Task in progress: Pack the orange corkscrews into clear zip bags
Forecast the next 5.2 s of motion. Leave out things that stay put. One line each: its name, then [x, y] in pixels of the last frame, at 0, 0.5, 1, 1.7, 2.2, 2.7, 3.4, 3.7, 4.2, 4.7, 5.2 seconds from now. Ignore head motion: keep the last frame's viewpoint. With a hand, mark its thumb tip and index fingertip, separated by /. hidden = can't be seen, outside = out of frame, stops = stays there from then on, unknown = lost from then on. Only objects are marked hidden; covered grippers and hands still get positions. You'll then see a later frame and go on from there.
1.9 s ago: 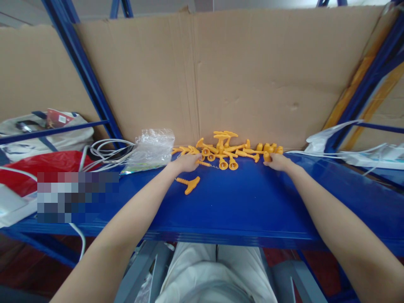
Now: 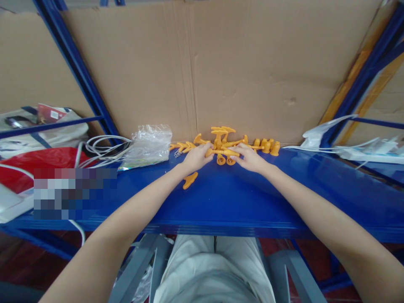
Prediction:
orange T-handle corkscrew: [213, 152] [210, 150] [211, 150] [212, 151] [212, 151] [213, 151] [213, 152] [213, 153] [213, 152] [211, 152] [220, 146]
right hand: [229, 156]/[224, 150] [233, 156]/[230, 146] [231, 154]/[232, 152] [231, 153]/[233, 149] [232, 148]/[233, 150] [231, 146]/[236, 156] [231, 156]/[233, 152] [230, 147]/[236, 158] [232, 145]/[235, 158] [230, 157]/[230, 153] [237, 150]/[238, 147]

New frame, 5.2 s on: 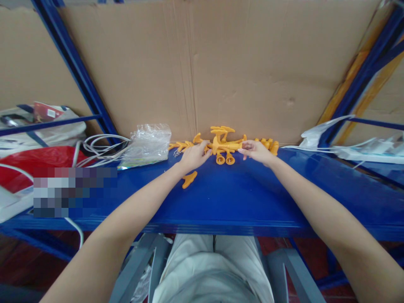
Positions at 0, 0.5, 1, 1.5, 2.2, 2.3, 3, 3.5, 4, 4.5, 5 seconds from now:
orange T-handle corkscrew: [219, 146] [233, 146] [231, 150] hidden hidden hidden hidden hidden hidden hidden hidden
orange corkscrew sleeve: [235, 146] [247, 152] [241, 156] stops
orange T-handle corkscrew: [188, 178] [188, 178] [188, 178] [188, 178] [198, 171] [198, 171] [205, 145] [208, 153] [206, 164] [206, 155] [205, 150]
orange corkscrew sleeve: [275, 148] [275, 148] [275, 148] [275, 148] [275, 149] [275, 149] [271, 153] [264, 152] [261, 152] stops
left hand: [209, 150]/[208, 146] [208, 154]/[206, 158] [208, 157]/[205, 161] [199, 166]/[196, 170] [198, 171]/[205, 166] [198, 172]/[205, 166] [206, 148]/[206, 137] [204, 150]/[206, 145] [202, 168]/[204, 164] [202, 159]/[203, 158] [204, 154]/[203, 149]
right hand: [236, 150]/[237, 147] [243, 153]/[252, 160] [236, 155]/[242, 159] [250, 145]/[253, 153] [273, 152]/[275, 145] [273, 152]/[275, 146] [266, 156]/[271, 153] [257, 156]/[262, 154] [256, 157]/[259, 154] stops

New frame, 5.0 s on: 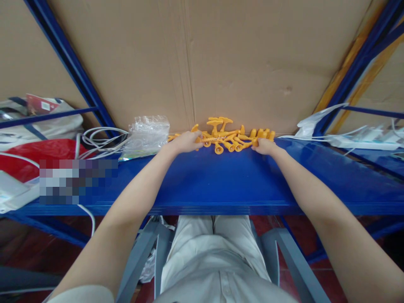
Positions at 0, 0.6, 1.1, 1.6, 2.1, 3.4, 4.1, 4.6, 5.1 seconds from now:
orange T-handle corkscrew: [203, 141] [206, 135] [205, 136] [204, 136] [209, 143] [208, 146] [208, 145] [208, 144] [231, 129]
orange corkscrew sleeve: [255, 142] [234, 134] [235, 132] [235, 134] [228, 143] [225, 145] [225, 144] [225, 144] [244, 135]
left hand: [202, 144]/[202, 140] [206, 138]/[205, 132] [202, 140]/[201, 134] [200, 139]/[200, 134] [208, 145]/[208, 140] [210, 149]/[207, 144] [212, 147]/[206, 144] [212, 146]/[207, 141] [189, 147]/[189, 140]
right hand: [252, 145]/[254, 142] [230, 138]/[226, 132] [234, 137]/[230, 130] [234, 139]/[228, 133] [227, 145]/[220, 139] [228, 135]/[228, 151] [225, 148]/[224, 145] [225, 143]/[225, 146] [246, 133]/[245, 136]

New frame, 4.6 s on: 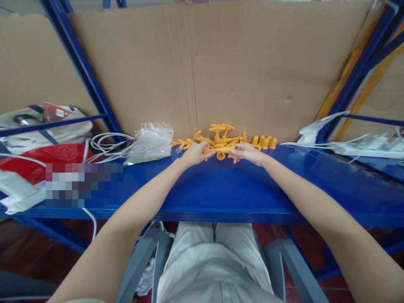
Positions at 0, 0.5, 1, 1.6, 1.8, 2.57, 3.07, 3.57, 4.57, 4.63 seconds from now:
orange T-handle corkscrew: [210, 150] [233, 136] hidden hidden hidden hidden hidden hidden hidden hidden
orange corkscrew sleeve: [227, 150] [246, 142] hidden hidden hidden hidden hidden hidden hidden hidden
orange T-handle corkscrew: hidden hidden [182, 144] [188, 145] [189, 154] [195, 154] [194, 155] [195, 154] [205, 153] [205, 152]
orange corkscrew sleeve: hidden hidden hidden hidden [273, 143] [268, 139] [267, 144] [257, 146] [233, 150] [231, 150]
left hand: [214, 152]/[210, 146] [191, 153]/[192, 146] [187, 152]/[189, 147] [185, 139]/[186, 139] [189, 139]/[190, 140] [198, 155]/[194, 158] [198, 155]/[195, 158] [199, 155]/[196, 157] [205, 155]/[204, 154] [206, 156]/[204, 154]
right hand: [227, 149]/[227, 152] [248, 139]/[247, 142] [241, 145]/[244, 152] [243, 146]/[245, 148] [244, 145]/[245, 147] [268, 140]/[266, 134] [265, 149]/[263, 146] unknown

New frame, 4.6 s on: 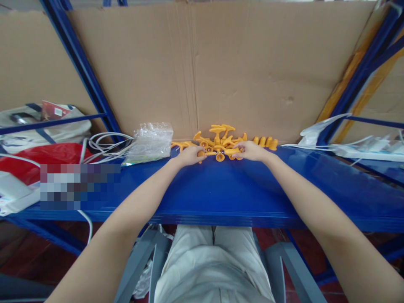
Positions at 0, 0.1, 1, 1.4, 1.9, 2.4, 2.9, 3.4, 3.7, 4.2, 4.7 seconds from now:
orange T-handle corkscrew: [205, 154] [205, 153] [209, 151] [208, 151] [209, 150] [209, 151] [208, 149] [233, 129] [235, 137] hidden hidden
orange corkscrew sleeve: [234, 151] [232, 151] [226, 150] [226, 151] [226, 150] [227, 150] [224, 148] [248, 136] [247, 143] hidden hidden
left hand: [205, 156]/[204, 155] [206, 156]/[204, 155] [210, 153]/[209, 152] [212, 153]/[207, 153] [213, 152]/[207, 153] [213, 152]/[209, 151] [212, 151]/[207, 149] [192, 149]/[192, 140] [187, 155]/[189, 149] [184, 148]/[188, 145] [184, 138]/[187, 138]
right hand: [233, 155]/[232, 150] [231, 155]/[231, 150] [229, 154]/[229, 149] [227, 144]/[230, 155] [226, 152]/[229, 153] [227, 141]/[232, 157] [226, 144]/[227, 150] [250, 134]/[248, 138] [248, 140]/[248, 144] [247, 146]/[250, 153] [248, 151]/[249, 153]

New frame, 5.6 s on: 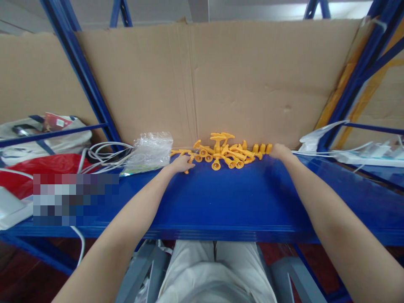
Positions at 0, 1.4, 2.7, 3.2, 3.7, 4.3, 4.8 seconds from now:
orange T-handle corkscrew: [189, 164] [190, 164] [204, 163] [209, 161] stops
orange corkscrew sleeve: hidden [260, 139] [233, 158] [229, 161] [227, 160] stops
left hand: [193, 166]/[189, 168] [195, 166]/[192, 167] [204, 165]/[203, 165] [210, 163]/[210, 163] stops
right hand: [268, 152]/[268, 152] [257, 142]/[260, 138] [235, 161]/[231, 157] [230, 163]/[226, 161] [229, 166]/[223, 156] [227, 158]/[225, 160] [228, 165]/[226, 158]

